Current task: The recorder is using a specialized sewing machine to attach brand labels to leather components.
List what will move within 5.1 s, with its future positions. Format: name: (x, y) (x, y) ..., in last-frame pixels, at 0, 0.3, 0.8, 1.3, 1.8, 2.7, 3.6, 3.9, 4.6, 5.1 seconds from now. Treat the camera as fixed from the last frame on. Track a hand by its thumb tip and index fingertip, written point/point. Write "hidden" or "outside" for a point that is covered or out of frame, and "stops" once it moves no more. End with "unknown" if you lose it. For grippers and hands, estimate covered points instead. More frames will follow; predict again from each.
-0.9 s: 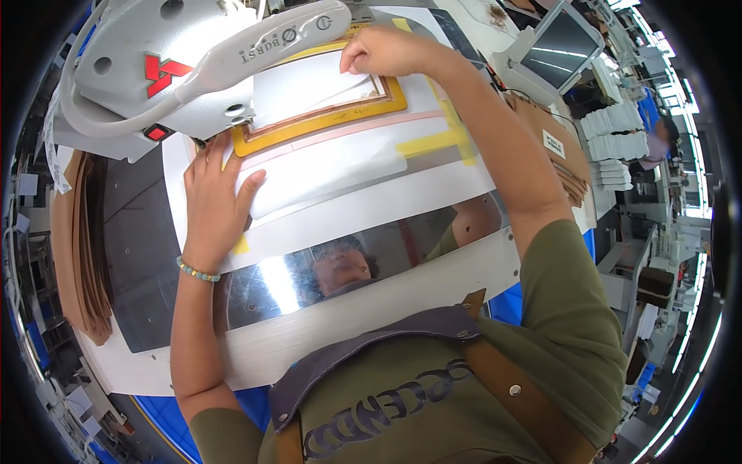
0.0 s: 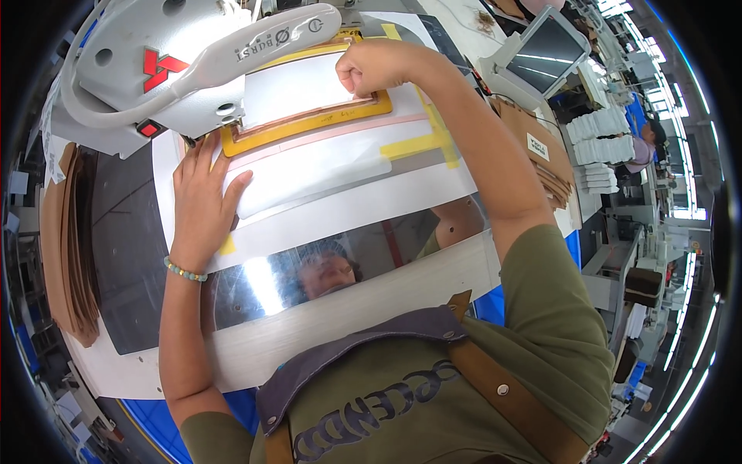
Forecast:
brown leather panel: (53, 244) (53, 244) (53, 244) (53, 244) (51, 255) (49, 249) (47, 239) (28, 270) (105, 246) (114, 248)
left hand: (245, 175)/(227, 145) (243, 173)/(227, 140) (245, 174)/(226, 146) (152, 185)/(138, 162) (64, 226)/(60, 222) (63, 219)/(61, 223) (54, 205)/(59, 215) (21, 279)/(20, 272) (130, 256)/(131, 233) (87, 258)/(83, 245)
right hand: (361, 94)/(354, 89) (358, 98)/(359, 97) (288, 81)/(283, 95) (303, 93)/(290, 97) (373, 73)/(356, 78) (367, 80)/(353, 88) (361, 86)/(350, 93) (358, 83)/(346, 90) (271, 228)/(246, 230) (183, 239)/(182, 237)

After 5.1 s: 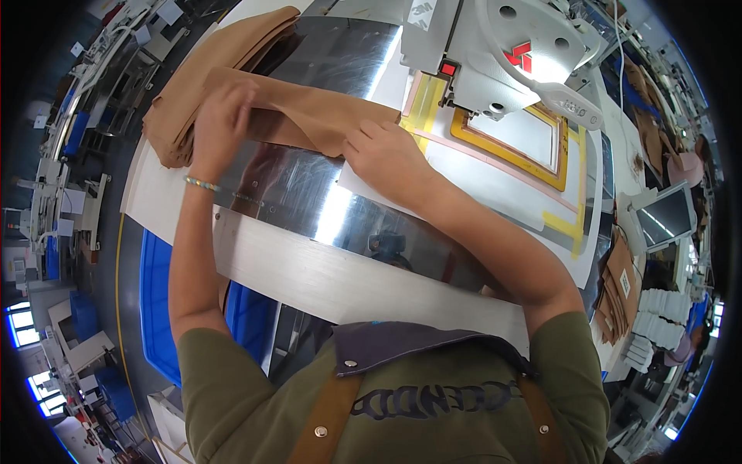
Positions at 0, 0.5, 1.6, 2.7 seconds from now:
brown leather panel: (301, 113) (306, 126) (251, 54) (398, 107)
left hand: (252, 100)/(254, 88) (247, 150)/(240, 142) (66, 133)/(59, 128) (261, 145)/(274, 132)
right hand: (359, 160)/(359, 157) (393, 146)/(378, 133) (407, 10)/outside (469, 167)/(467, 164)

